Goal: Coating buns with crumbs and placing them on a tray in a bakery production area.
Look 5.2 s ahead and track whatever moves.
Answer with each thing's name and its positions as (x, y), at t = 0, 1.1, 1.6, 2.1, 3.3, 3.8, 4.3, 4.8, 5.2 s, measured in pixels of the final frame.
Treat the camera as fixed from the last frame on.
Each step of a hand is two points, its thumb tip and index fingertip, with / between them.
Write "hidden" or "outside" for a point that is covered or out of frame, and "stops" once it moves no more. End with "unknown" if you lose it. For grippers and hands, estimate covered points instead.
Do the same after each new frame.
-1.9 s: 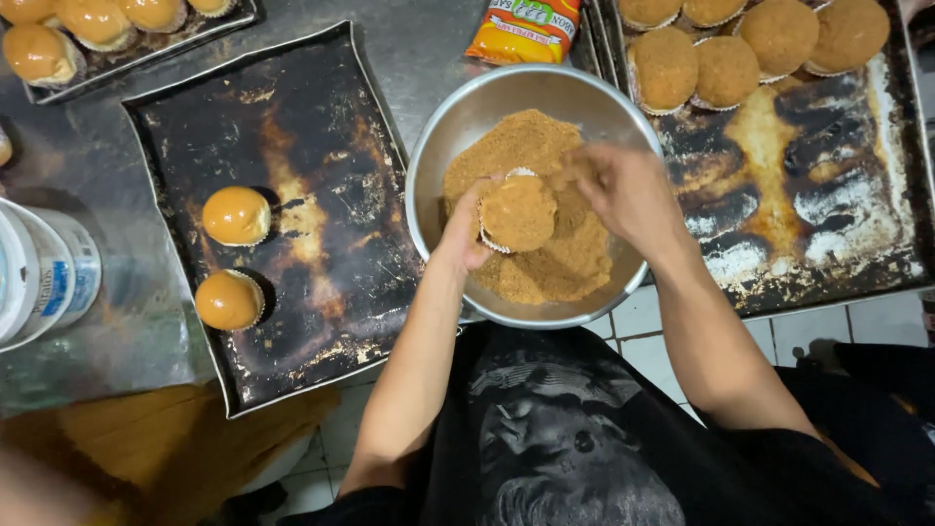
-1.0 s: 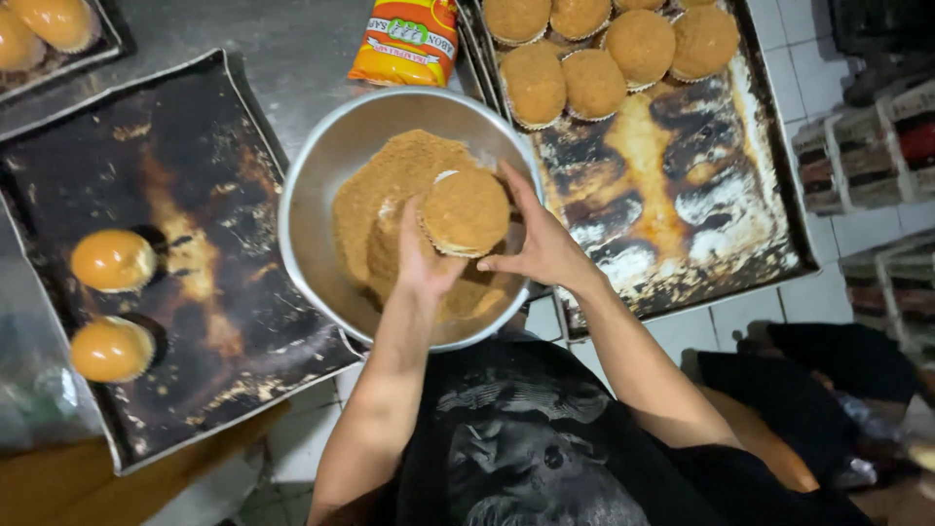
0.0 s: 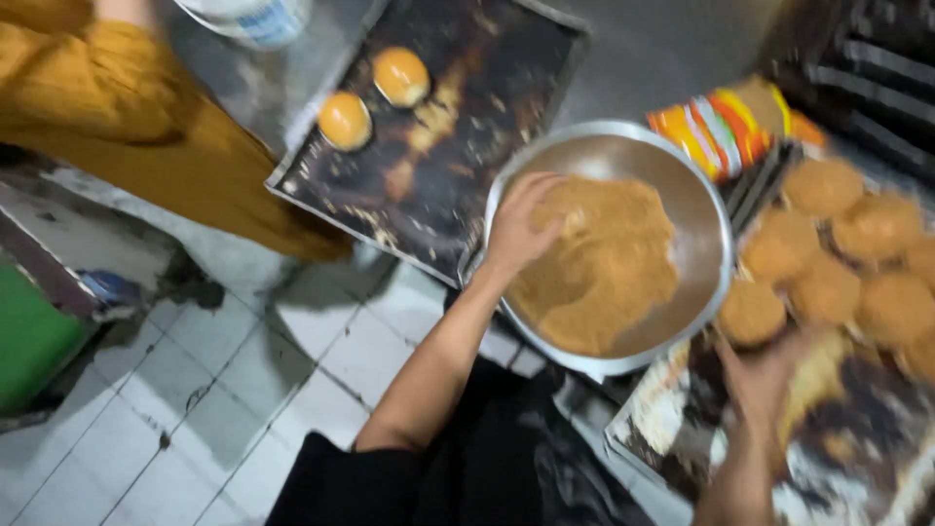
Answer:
bun in paper liner: (345, 120) (455, 153) (574, 191) (581, 212) (576, 213) (577, 210) (584, 235) (589, 214) (611, 249)
left hand: (554, 210)/(559, 184) (469, 183)/(442, 137) (562, 232)/(567, 166) (569, 250)/(589, 184) (562, 178)/(579, 193) (563, 179)/(581, 196) (592, 213)/(598, 204) (591, 192)/(592, 203) (609, 208)/(620, 232)
right hand: (722, 328)/(815, 307) (602, 236)/(631, 229) (570, 284)/(580, 276) (626, 205)/(634, 180) (591, 246)/(594, 225) (570, 286)/(587, 284) (614, 241)/(614, 227) (578, 268)/(641, 224) (575, 272)/(669, 243)

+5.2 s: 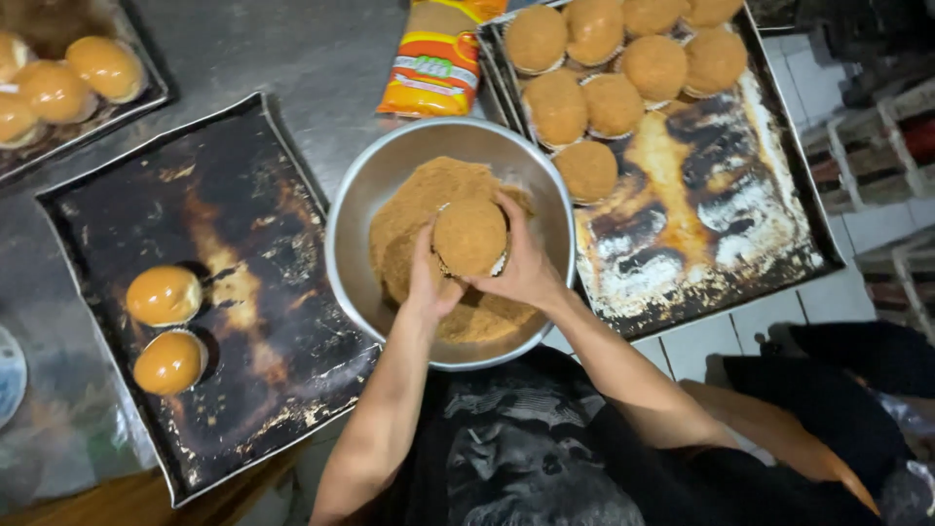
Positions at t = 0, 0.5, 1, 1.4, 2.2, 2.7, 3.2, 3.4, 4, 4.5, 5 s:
bun in paper liner: (470, 238) (673, 163) (643, 160) stops
bun in paper liner: (169, 362) (169, 362) (169, 362) (184, 356) (308, 280) (356, 239) (437, 228) (443, 234) (421, 230) (438, 239) (414, 232)
left hand: (435, 210)/(461, 209) (480, 256)/(476, 234) (216, 337)/(170, 359) (234, 342)/(142, 388) (314, 313)/(289, 278) (299, 247)/(344, 223) (407, 210)/(432, 206) (409, 218)/(438, 212) (380, 218)/(412, 211) (410, 216)/(437, 215) (371, 217)/(406, 209)
right hand: (469, 282)/(499, 190) (646, 191)/(713, 146) (636, 199)/(678, 160) (491, 217)/(488, 192) (433, 274)/(432, 244) (475, 304)/(465, 286) (445, 214)/(420, 202) (435, 212)/(414, 199) (477, 327)/(469, 299) (459, 204)/(443, 191) (472, 286)/(472, 254)

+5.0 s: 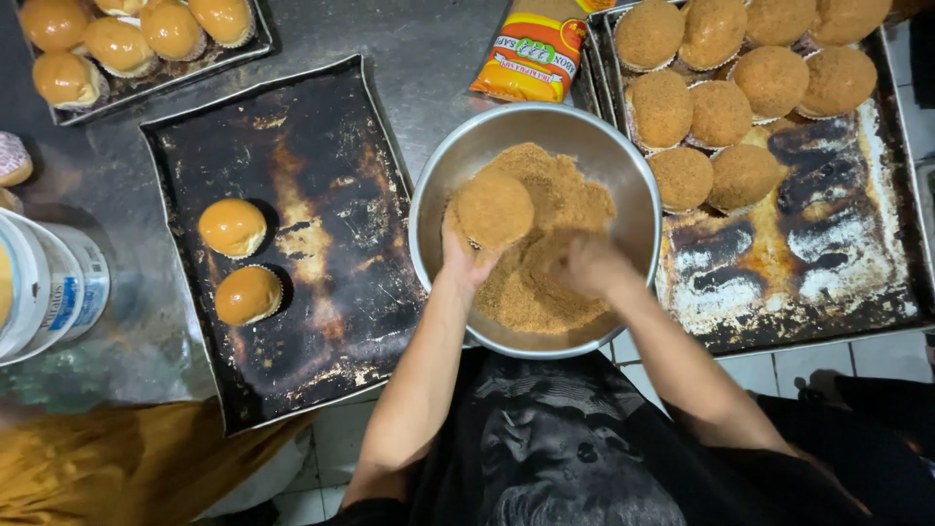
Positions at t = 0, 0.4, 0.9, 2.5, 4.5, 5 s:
bun in paper liner: (492, 212) (489, 208) (509, 218) (595, 229) hidden hidden
left hand: (454, 190)/(488, 188) (450, 196)/(484, 188) (473, 206)/(501, 203) (485, 249)/(478, 212) (331, 257)/(301, 253) (293, 294)/(211, 316)
right hand: (550, 274)/(551, 243) (546, 259)/(537, 244) (522, 199)/(509, 183) (583, 275)/(643, 180) unknown

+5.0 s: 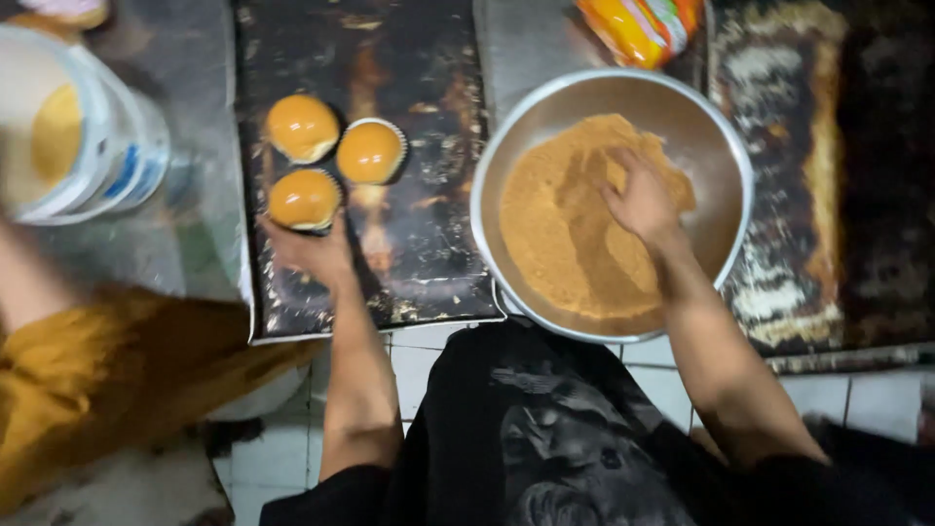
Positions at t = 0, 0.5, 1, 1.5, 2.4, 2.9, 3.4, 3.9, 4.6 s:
bun in paper liner: (304, 200) (324, 213) (382, 196) (536, 177) (536, 184) (559, 192) (551, 191) (564, 211) (554, 204)
left hand: (344, 216)/(259, 217) (338, 226)/(276, 226) (333, 205)/(364, 172) (500, 149)/(522, 141) (501, 165)/(519, 162) (523, 173)/(536, 174) (516, 171)/(544, 169) (543, 175)/(565, 176) (542, 169)/(558, 170)
right hand: (598, 189)/(611, 151) (538, 245)/(532, 209) (518, 272)/(545, 227) (604, 197)/(602, 168) (582, 272)/(583, 266) (620, 197)/(616, 176) (592, 257)/(586, 235) (649, 194)/(646, 178) (715, 249)/(724, 244)

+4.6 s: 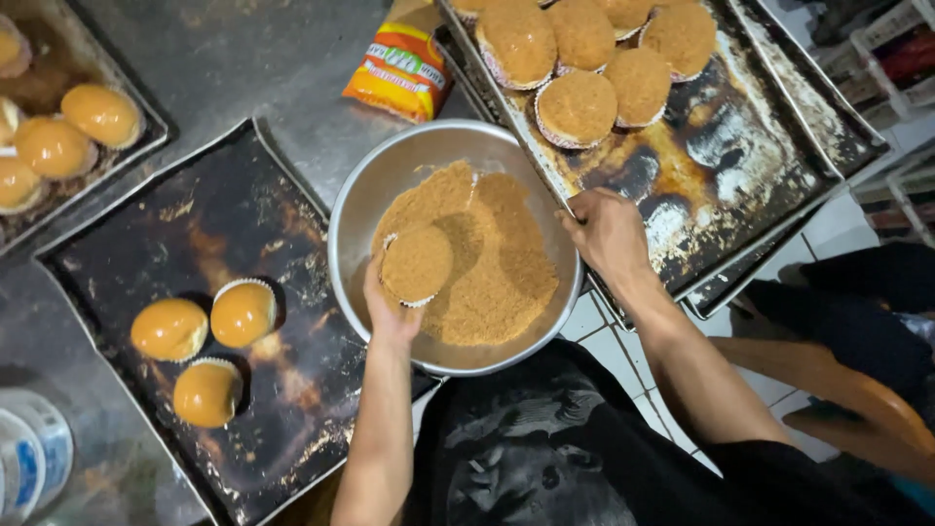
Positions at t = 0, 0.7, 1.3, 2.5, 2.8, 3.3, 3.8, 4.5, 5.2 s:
bun in paper liner: (415, 263) (535, 235) (749, 100) hidden hidden hidden hidden (723, 4) (723, 4)
bun in paper liner: (207, 392) (207, 392) (207, 392) (207, 392) (207, 392) (218, 372) (271, 308) (434, 256) (414, 260)
worn metal baking tray: (650, 110) (607, 94) (641, 105) stops
left hand: (381, 246)/(400, 234) (496, 218)/(513, 206) (692, 93)/(701, 97) (279, 315)/(266, 306) (232, 399)/(191, 433) (241, 377)/(186, 400) (221, 333)/(249, 287) (401, 230)/(432, 224) (383, 232)/(415, 229)
right hand: (562, 220)/(567, 212) (738, 22)/(722, 10) (775, 146)/(808, 37) (650, 155)/(652, 126) (494, 288)/(474, 240) (420, 247)/(420, 200) (479, 317)/(461, 306) (435, 229)/(416, 218) (485, 295)/(474, 282)

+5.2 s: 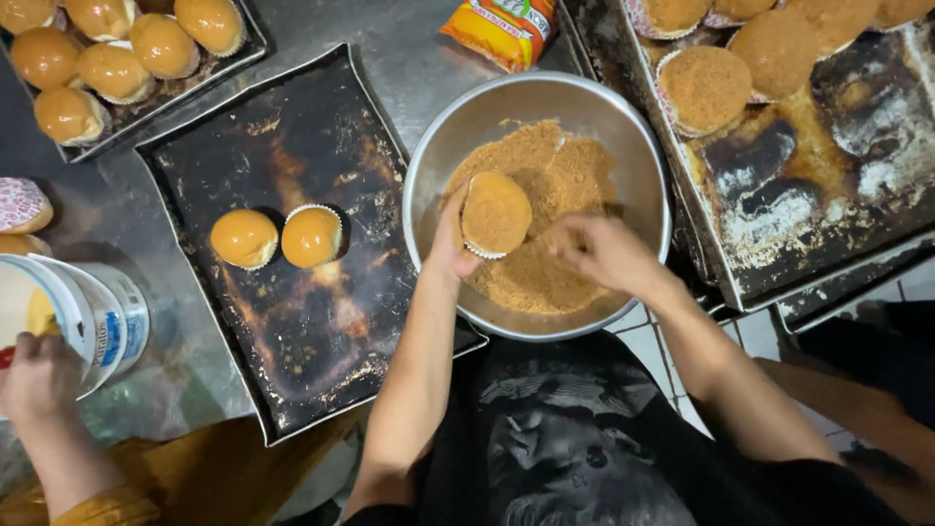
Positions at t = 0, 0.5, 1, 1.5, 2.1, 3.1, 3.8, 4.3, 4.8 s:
bun in paper liner: (495, 213) (490, 206) (486, 203) (504, 215) (600, 210) (741, 148) (752, 135) stops
left hand: (469, 180)/(499, 183) (472, 181)/(497, 184) (454, 186)/(484, 177) (479, 181)/(503, 182) (549, 186)/(582, 177) (634, 221)/(639, 213) (597, 385)/(609, 386) (479, 359)/(467, 351) (362, 270)/(299, 278)
right hand: (562, 263)/(550, 248) (547, 193)/(528, 176) (550, 265)/(536, 249) (567, 196)/(554, 171) (629, 290)/(670, 162) (756, 203)/(810, 105) (701, 380)/(705, 357) (565, 324)/(548, 284) (494, 203)/(494, 161)

